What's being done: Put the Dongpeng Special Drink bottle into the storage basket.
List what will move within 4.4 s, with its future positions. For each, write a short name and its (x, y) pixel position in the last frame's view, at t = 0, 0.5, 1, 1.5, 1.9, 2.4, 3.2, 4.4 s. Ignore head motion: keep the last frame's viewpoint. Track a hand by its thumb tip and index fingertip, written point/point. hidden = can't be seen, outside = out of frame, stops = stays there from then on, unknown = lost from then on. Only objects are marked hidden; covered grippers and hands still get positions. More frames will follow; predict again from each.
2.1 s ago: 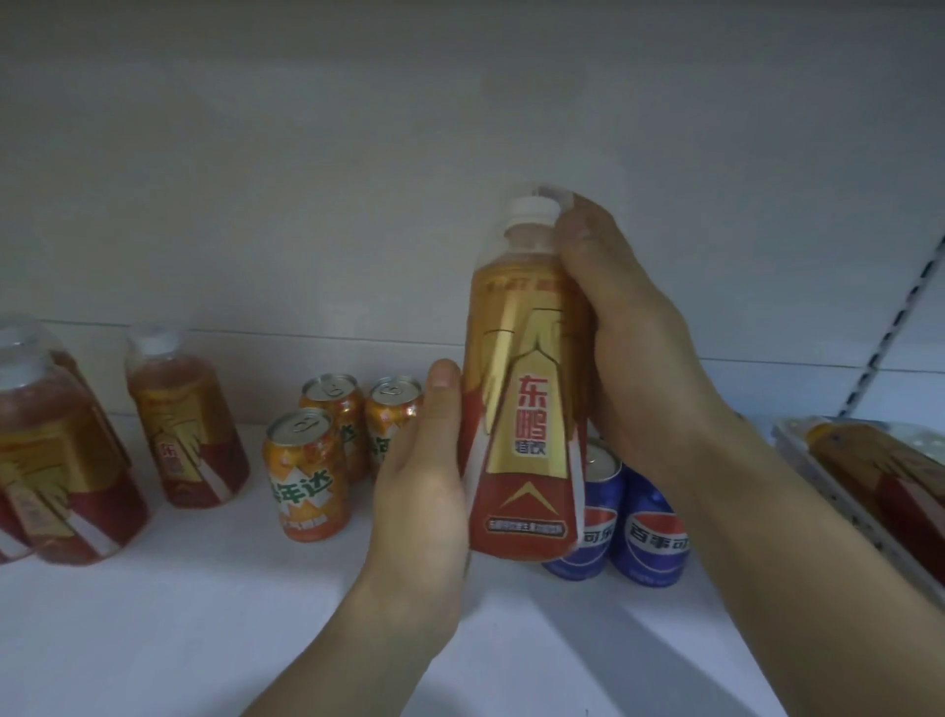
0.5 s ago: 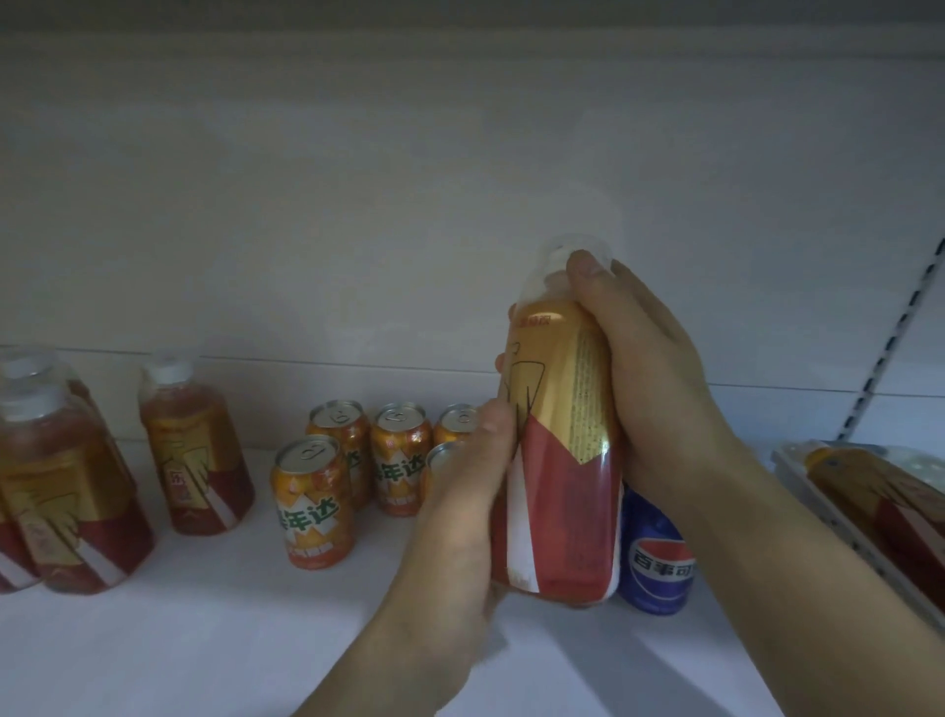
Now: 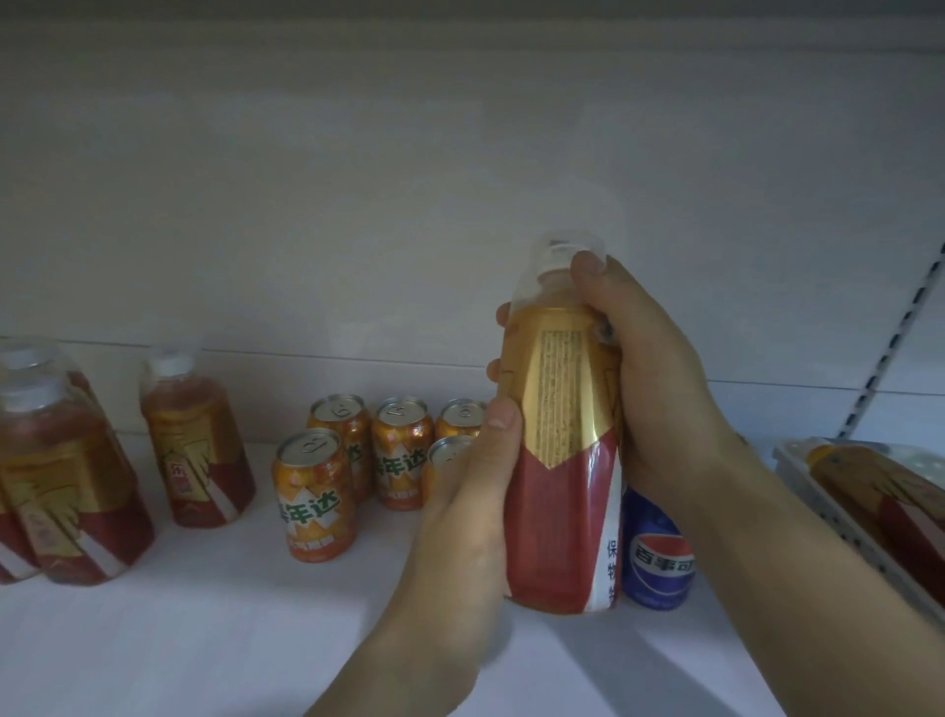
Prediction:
Dongpeng drink bottle with gold and red label: (563, 436) (544, 432) (561, 413) (554, 424) (545, 407) (542, 410) (549, 413) (547, 433)
left hand: (484, 379)/(525, 389) (487, 387)/(552, 390) (502, 401)/(562, 399) (492, 415)/(580, 414) (512, 410)/(545, 414) (492, 402)/(550, 414) (522, 412)/(568, 402) (485, 417)/(585, 416)
right hand: (577, 269)/(531, 285) (560, 266)/(515, 304) (561, 262)/(538, 291) (568, 256)/(509, 300) (584, 261)/(510, 291) (591, 254)/(511, 284) (568, 256)/(526, 271) (596, 265)/(534, 265)

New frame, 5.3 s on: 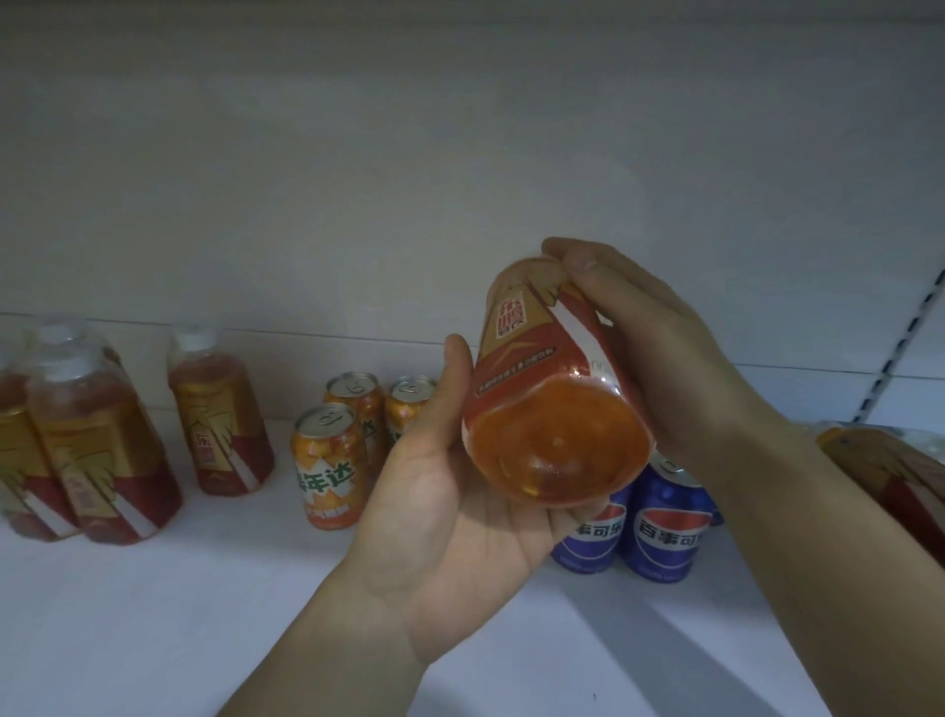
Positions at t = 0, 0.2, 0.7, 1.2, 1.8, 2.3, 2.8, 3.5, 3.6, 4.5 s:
Dongpeng drink bottle with gold and red label: (549, 377) (549, 376) (473, 305) (448, 354) (203, 275) outside (38, 234) (119, 363) (124, 365) (152, 393)
left hand: (486, 356)/(555, 381) (476, 355)/(556, 375) (443, 363)/(453, 312) (413, 385)/(419, 323) (314, 418)/(218, 265) (53, 383)/outside (67, 502)/(61, 479) (142, 493)/(84, 504) (139, 494)/(81, 505) (24, 492)/outside
right hand: (573, 255)/(539, 244) (560, 263)/(536, 247) (475, 405)/(489, 260) (446, 414)/(442, 253) (137, 158)/outside outside (33, 170)/(43, 118) (82, 344)/(98, 304) (83, 345)/(101, 313) outside

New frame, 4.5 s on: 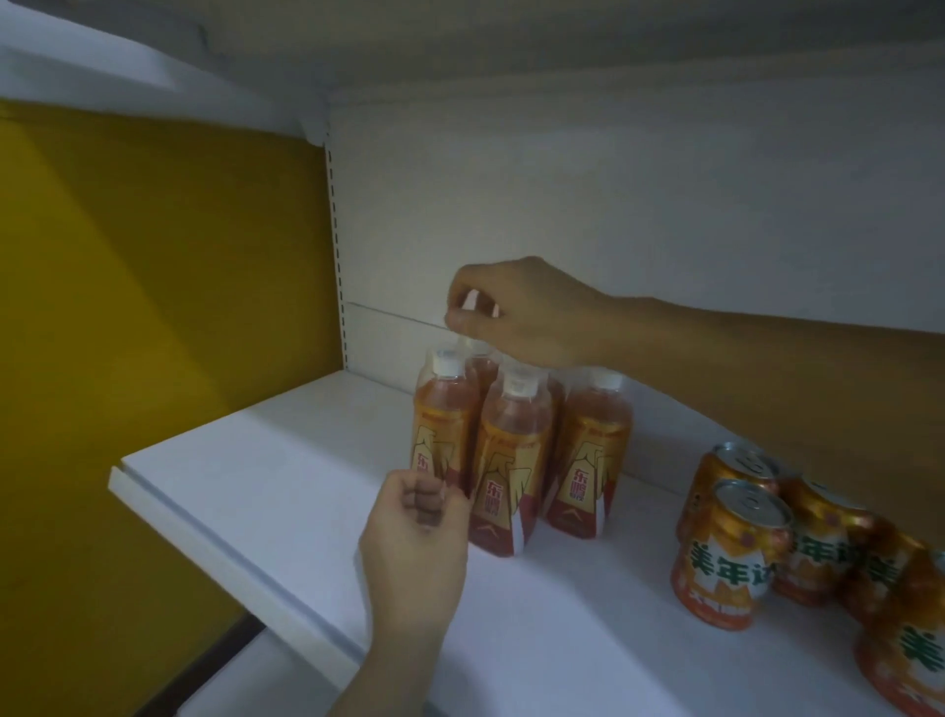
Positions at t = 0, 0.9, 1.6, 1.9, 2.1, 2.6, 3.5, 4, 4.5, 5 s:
Dongpeng drink bottle with gold and red label: (442, 432) (533, 373) outside outside outside outside outside outside outside outside
left hand: (456, 486)/(444, 491) (573, 494)/(483, 394) outside outside outside outside outside outside outside outside
right hand: (445, 312)/(451, 310) (608, 150)/(559, 160) outside outside outside outside outside outside outside outside

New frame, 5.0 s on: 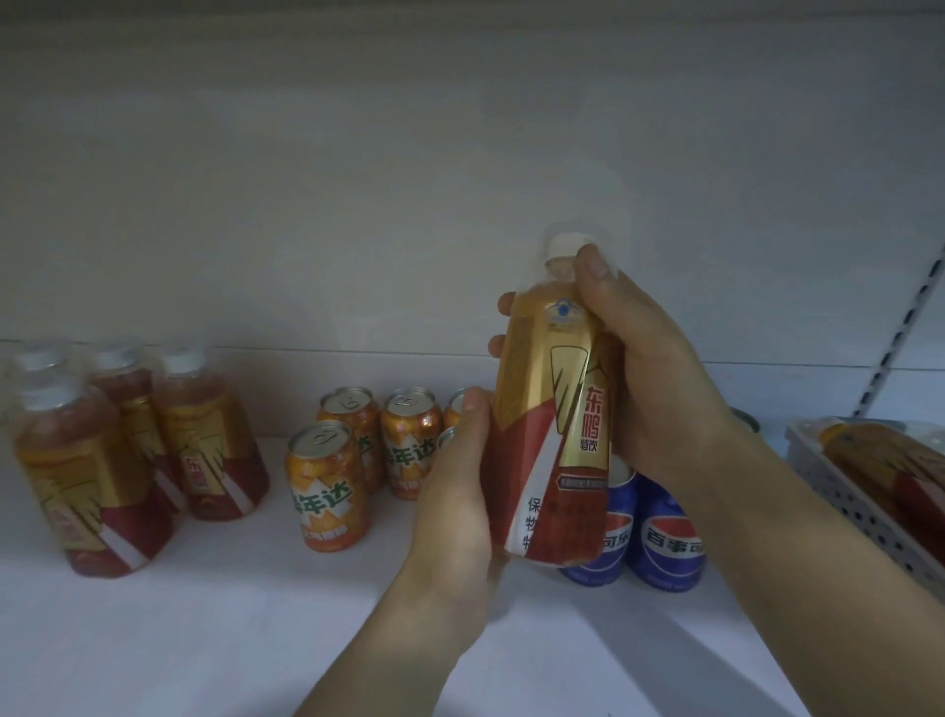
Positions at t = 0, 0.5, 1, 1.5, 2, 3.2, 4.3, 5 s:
Dongpeng drink bottle with gold and red label: (555, 414) (555, 416) (544, 404) (550, 409) (544, 414) (506, 320) (432, 365) (94, 448)
left hand: (478, 385)/(555, 387) (481, 395)/(570, 389) (473, 386)/(551, 387) (508, 389)/(566, 383) (484, 412)/(556, 394) (466, 370)/(456, 315) (376, 360)/(475, 352) (54, 485)/(156, 386)
right hand: (576, 263)/(541, 278) (586, 262)/(512, 294) (579, 258)/(528, 273) (569, 254)/(532, 268) (548, 271)/(513, 278) (487, 410)/(508, 243) (490, 323)/(451, 286) outside/(116, 249)

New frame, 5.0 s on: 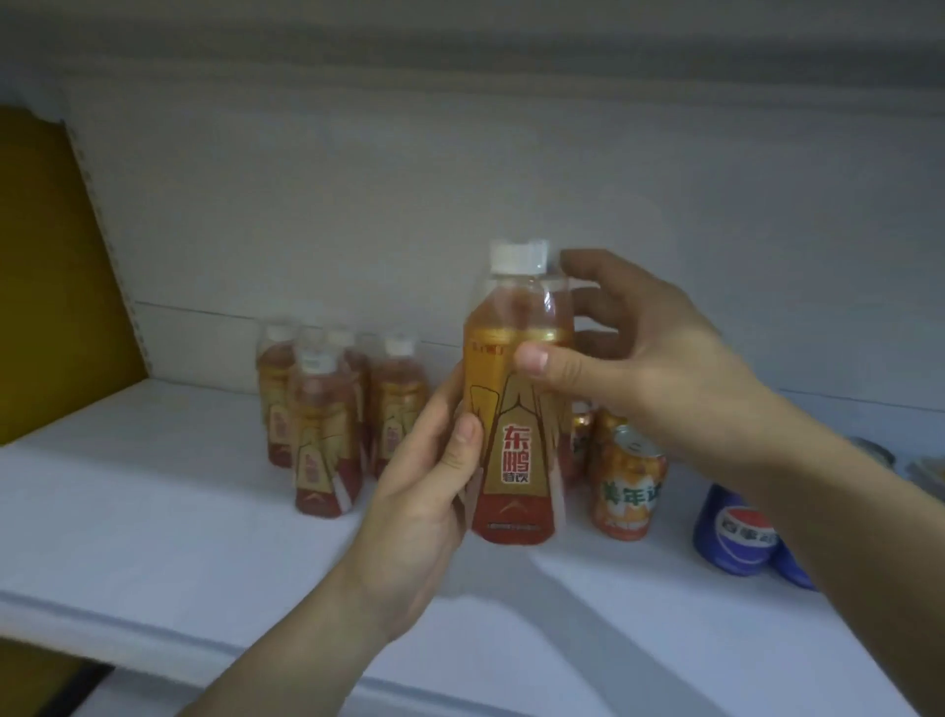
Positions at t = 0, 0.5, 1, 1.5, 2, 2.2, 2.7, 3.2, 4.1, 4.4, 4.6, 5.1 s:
Dongpeng drink bottle with gold and red label: (517, 402) (228, 411) (218, 411) (256, 419) (268, 425) (271, 427) (261, 422) (262, 430) stops
Dongpeng drink bottle with gold and red label: (276, 396) (276, 396) (276, 396) (276, 396) (276, 396) (276, 396) (232, 298) (107, 230) (690, 447) (686, 412) (748, 415) (723, 407)
left hand: (486, 425)/(499, 364) (326, 519)/(249, 390) (258, 490)/(205, 438) (276, 487)/(242, 440) (285, 487)/(248, 442) (284, 487)/(251, 441) (280, 464)/(250, 440) (169, 410)/(215, 364) (652, 427)/(671, 436) (647, 394)/(685, 412) (699, 395)/(742, 405) (670, 380)/(711, 390)
right hand: (527, 361)/(529, 267) (125, 318)/(189, 254) (189, 348)/(204, 294) (226, 376)/(245, 327) (230, 291)/(247, 295) (267, 318)/(267, 304) (270, 227)/(260, 207) (229, 2)/outside (726, 310)/(693, 301) (715, 276)/(677, 270) (790, 307)/(709, 299) (728, 304)/(671, 317)

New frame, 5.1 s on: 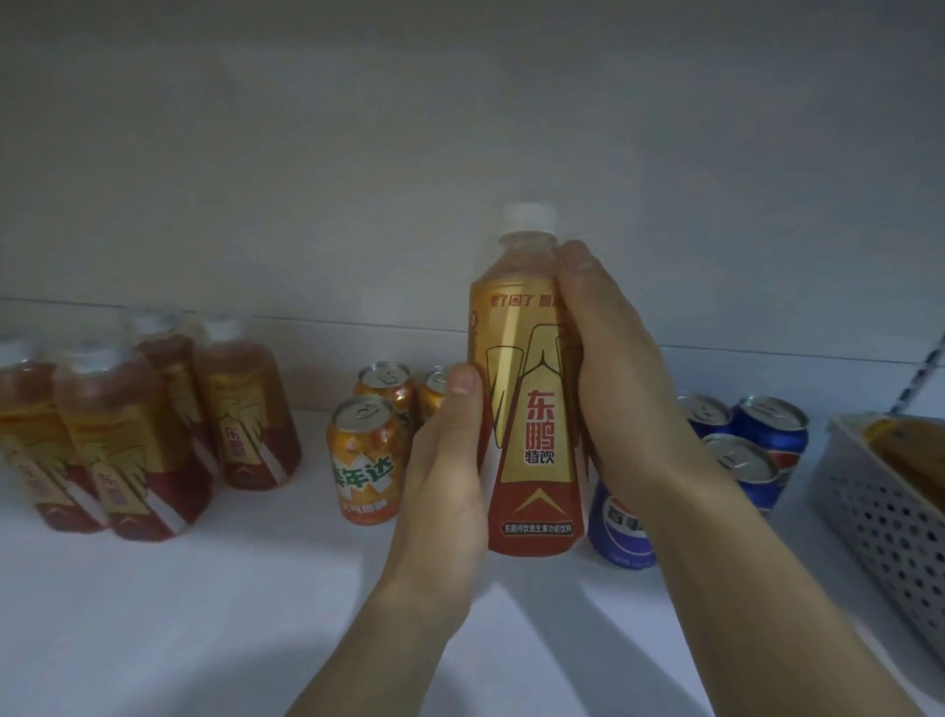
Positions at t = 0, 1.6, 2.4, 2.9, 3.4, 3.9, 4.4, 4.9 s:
Dongpeng drink bottle with gold and red label: (532, 392) (609, 439) (601, 446) (598, 450) (593, 450) (598, 450) (569, 453) (574, 458)
left hand: (478, 357)/(545, 365) (544, 419)/(615, 421) (588, 438)/(620, 429) (545, 414)/(609, 416) (538, 430)/(591, 422) (545, 444)/(608, 431) (527, 410)/(569, 412) (514, 424)/(590, 426)
right hand: (562, 248)/(503, 269) (673, 293)/(575, 304) (634, 294)/(568, 302) (619, 292)/(566, 309) (613, 287)/(556, 318) (639, 294)/(550, 317) (597, 297)/(533, 323) (626, 299)/(542, 329)

